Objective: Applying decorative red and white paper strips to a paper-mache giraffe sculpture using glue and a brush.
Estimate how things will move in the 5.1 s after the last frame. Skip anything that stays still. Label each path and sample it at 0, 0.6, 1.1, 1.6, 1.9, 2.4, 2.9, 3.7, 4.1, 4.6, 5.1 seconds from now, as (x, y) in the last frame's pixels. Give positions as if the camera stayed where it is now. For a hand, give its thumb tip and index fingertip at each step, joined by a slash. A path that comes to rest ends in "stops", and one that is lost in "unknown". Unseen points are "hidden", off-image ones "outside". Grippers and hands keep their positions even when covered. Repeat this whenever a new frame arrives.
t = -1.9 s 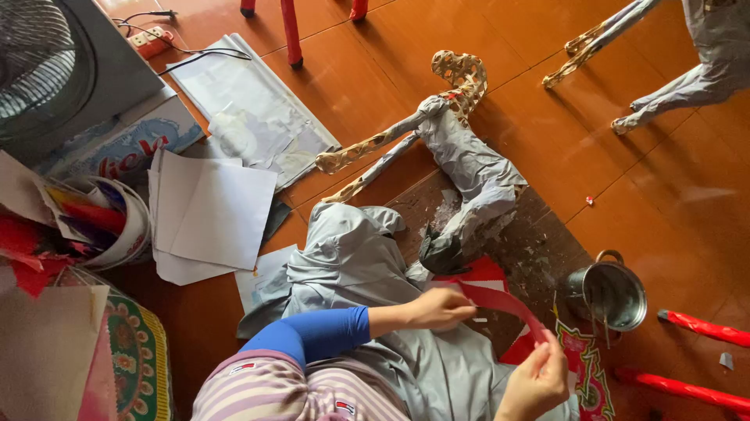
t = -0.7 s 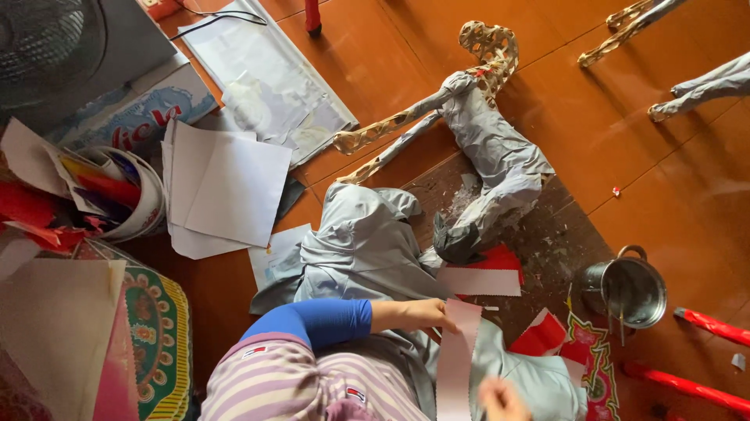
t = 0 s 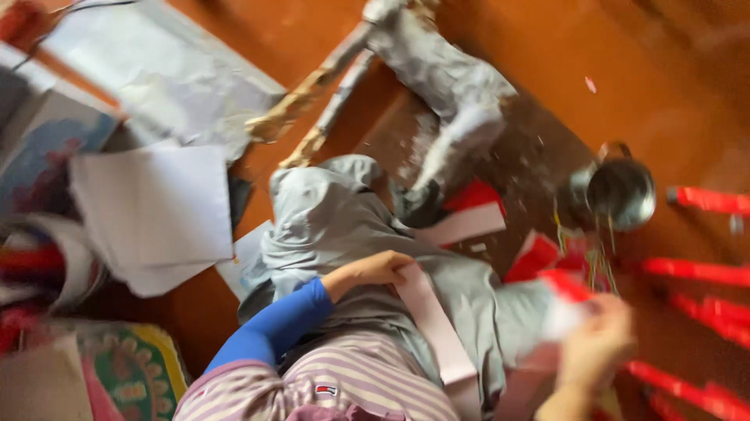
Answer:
paper-mache animal sculpture: (431, 68) (431, 68) (431, 68) (431, 68) (431, 68) (431, 68) (390, 87) (374, 92) (370, 92) (378, 86) (386, 87)
long red and white paper strip: (562, 306) (645, 308) (629, 266) (511, 241) (481, 231) (452, 238) (438, 257) (428, 241) (428, 241) (444, 258) (443, 245)
long white-backed paper strip: (436, 327) (429, 330) (431, 342) (406, 290) stops
left hand: (405, 283)/(418, 277) (421, 264)/(430, 258) (414, 265)/(422, 254) (396, 226)/(399, 218) (405, 220)/(409, 203) (395, 199)/(397, 189) (407, 194)/(418, 202) (408, 197)/(413, 207) (402, 191)/(411, 203) (404, 195)/(410, 204) (398, 192)/(411, 205)
right hand: (598, 321)/(594, 303) (663, 195)/(666, 193) (617, 201)/(612, 197) (478, 224)/(488, 197) (430, 204)/(436, 181) (402, 210)/(406, 185) (401, 212)/(406, 189) (391, 199)/(396, 173) (386, 191)/(397, 162) (412, 216)/(417, 195) (387, 220)/(384, 194)

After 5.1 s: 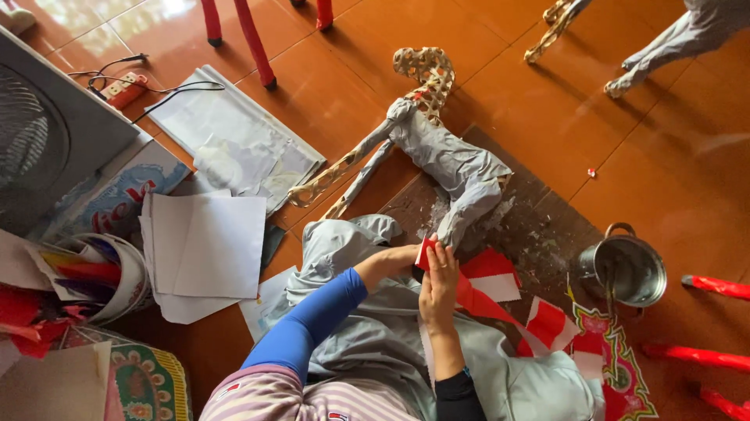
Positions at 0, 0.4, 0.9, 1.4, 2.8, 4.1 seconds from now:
paper-mache animal sculpture: (439, 156) (447, 151) (447, 151) (447, 151) (494, 217) (494, 220)
long red and white paper strip: (480, 302) (487, 302) (491, 288) (517, 291) (522, 295) (528, 299)
left hand: (439, 247)/(449, 262) (420, 225)/(430, 248) (444, 249)/(438, 251) (441, 243)/(437, 252) (474, 265)/(470, 253) (471, 270)/(469, 261)
right hand: (428, 271)/(429, 246) (432, 269)/(432, 245) (464, 289)/(458, 288) (494, 280)/(498, 275) (479, 271)/(483, 270) (486, 272)/(490, 264)

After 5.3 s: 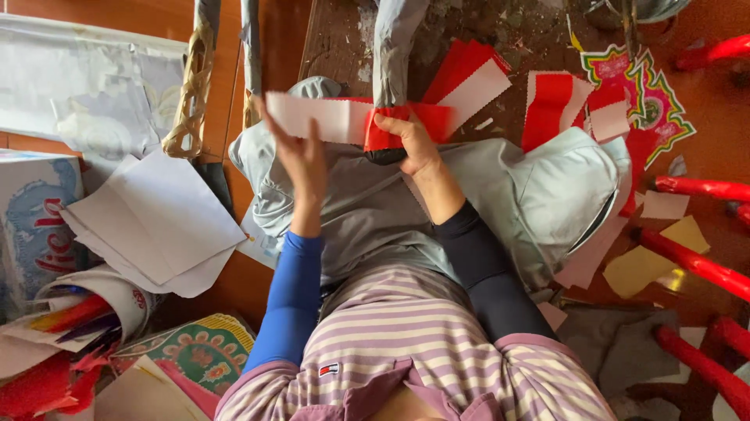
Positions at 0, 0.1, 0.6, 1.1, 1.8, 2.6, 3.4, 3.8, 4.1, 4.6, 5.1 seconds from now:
paper-mache animal sculpture: (396, 29) (393, 30) (370, 16) (358, 11) outside outside outside outside outside outside outside
long red and white paper strip: (352, 120) (325, 112) (410, 112) (413, 111) (423, 118) (366, 8) (385, 113) (373, 121) (367, 121) (415, 81) (401, 93)
left hand: (310, 118)/(260, 98) (273, 80)/(217, 61) (454, 132)/(500, 102) (388, 133)/(387, 117) (390, 145)/(384, 117) (406, 70)/(405, 33) (391, 120)/(360, 86) (392, 119)/(365, 85) (354, 98)/(296, 59) (426, 104)/(427, 33) (397, 102)/(377, 65)
right hand: (380, 117)/(380, 103) (376, 120)/(390, 93) (396, 122)/(401, 109) (410, 113)/(410, 105) (380, 108)/(370, 115) (369, 115)/(396, 87) (410, 118)/(401, 136) (385, 71)/(360, 92) (388, 71)/(359, 87) (390, 87)/(409, 76) (421, 87)/(420, 82)

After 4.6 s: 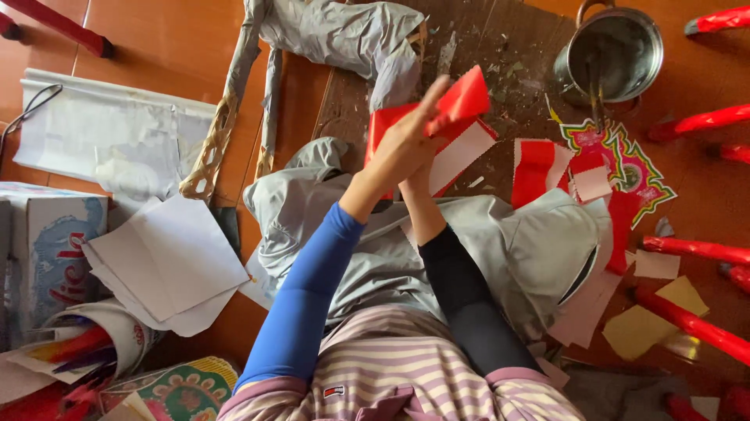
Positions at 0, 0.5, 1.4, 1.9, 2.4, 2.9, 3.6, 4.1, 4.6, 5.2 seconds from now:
paper-mache animal sculpture: (334, 33) (340, 34) (339, 36) (336, 37) (349, 28) (361, 34) (358, 41) (356, 42) (349, 41) (346, 37)
long red and white paper strip: (422, 120) (410, 132) (396, 138) (391, 149) (392, 152) (397, 188) (400, 173) (396, 168) stops
glue brush: (595, 94) (595, 94) (595, 94) (595, 94) (595, 94) (617, 95) (577, 102) (522, 96) (401, 158) (409, 150)
left hand: (431, 138)/(432, 78) (406, 137)/(389, 107) (404, 146)/(368, 104) (408, 146)/(370, 100) (382, 94)/(359, 75) (400, 109)/(399, 93) (399, 113)/(401, 95) (380, 103)/(384, 91) (341, 105)/(379, 91) (340, 107)/(377, 93)
right hand: (400, 126)/(417, 118) (428, 127)/(427, 123) (429, 104)/(432, 127) (413, 90)/(387, 92) (414, 96)/(388, 97) (596, 114)/(595, 124) (561, 136)/(556, 133) (541, 134)/(525, 133) (440, 187)/(429, 168) (447, 195)/(436, 167)

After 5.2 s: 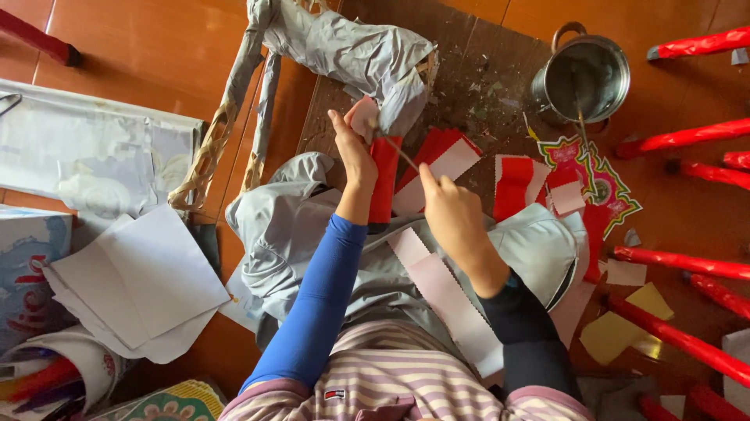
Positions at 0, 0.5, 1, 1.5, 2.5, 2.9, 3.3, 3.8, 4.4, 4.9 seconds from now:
paper-mache animal sculpture: (334, 49) (335, 56) (344, 49) (346, 46) (346, 58) (349, 54) (347, 48) (422, 26) (453, 52) (450, 75)
long red and white paper strip: (383, 173) (384, 175) (389, 168) (388, 166) (390, 162) (390, 159) (385, 159) (485, 95) (523, 137) (523, 137)
glue brush: (398, 152) (576, 96) (593, 114) (593, 114) (593, 114) (593, 114) (593, 114) hidden hidden hidden
left hand: (329, 115)/(364, 102) (352, 114)/(361, 94) (375, 117)/(371, 87) (355, 109)/(361, 78) (393, 170)/(376, 134) (382, 181)/(366, 152) (190, 212)/(193, 190) (298, 130)/(283, 112) (316, 185)/(325, 175) (366, 201)/(370, 202)
right hand: (436, 194)/(425, 168) (583, 128)/(583, 117) (396, 119)/(405, 119) (389, 117)/(406, 120) (397, 115)/(416, 123) (415, 112)/(438, 101) (407, 180)/(381, 183) (487, 144)/(481, 129) (539, 219)/(552, 208) (605, 317)/(600, 324)

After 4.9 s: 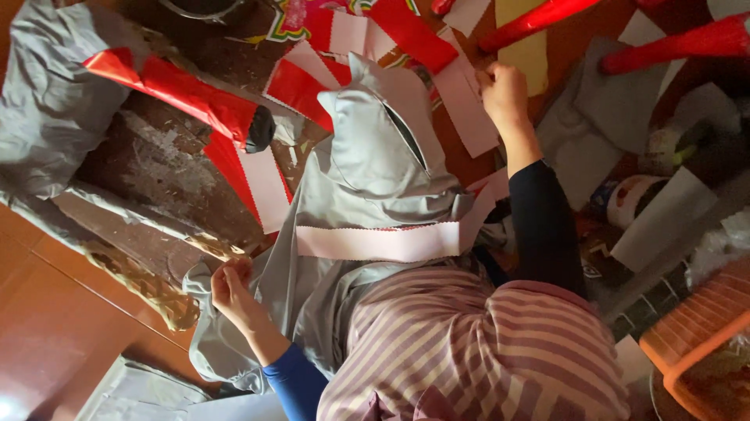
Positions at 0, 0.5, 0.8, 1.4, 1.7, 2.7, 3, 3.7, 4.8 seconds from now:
black paper sheet: (222, 401) (222, 401) (222, 401) (222, 401) (232, 398) (222, 366) (224, 356) (216, 312) (197, 279)
black paper sheet: hidden hidden hidden hidden hidden (241, 355) (246, 338) (211, 359) (193, 405)
left hand: (227, 268)/(232, 260) (208, 303)/(213, 306) (173, 377)/(194, 379) (256, 390)/(259, 392) (251, 381)/(249, 382) (267, 330)/(247, 339) (208, 347)/(159, 365) (190, 388)/(187, 387) (221, 309)/(229, 284)
right hand: (475, 72)/(479, 81) (383, 80)/(381, 77) (322, 124)/(312, 120) (329, 117)/(323, 115) (326, 115)/(323, 113) (257, 299)/(251, 291) (270, 294)/(262, 290) (241, 267)/(250, 259) (231, 243)/(210, 224)

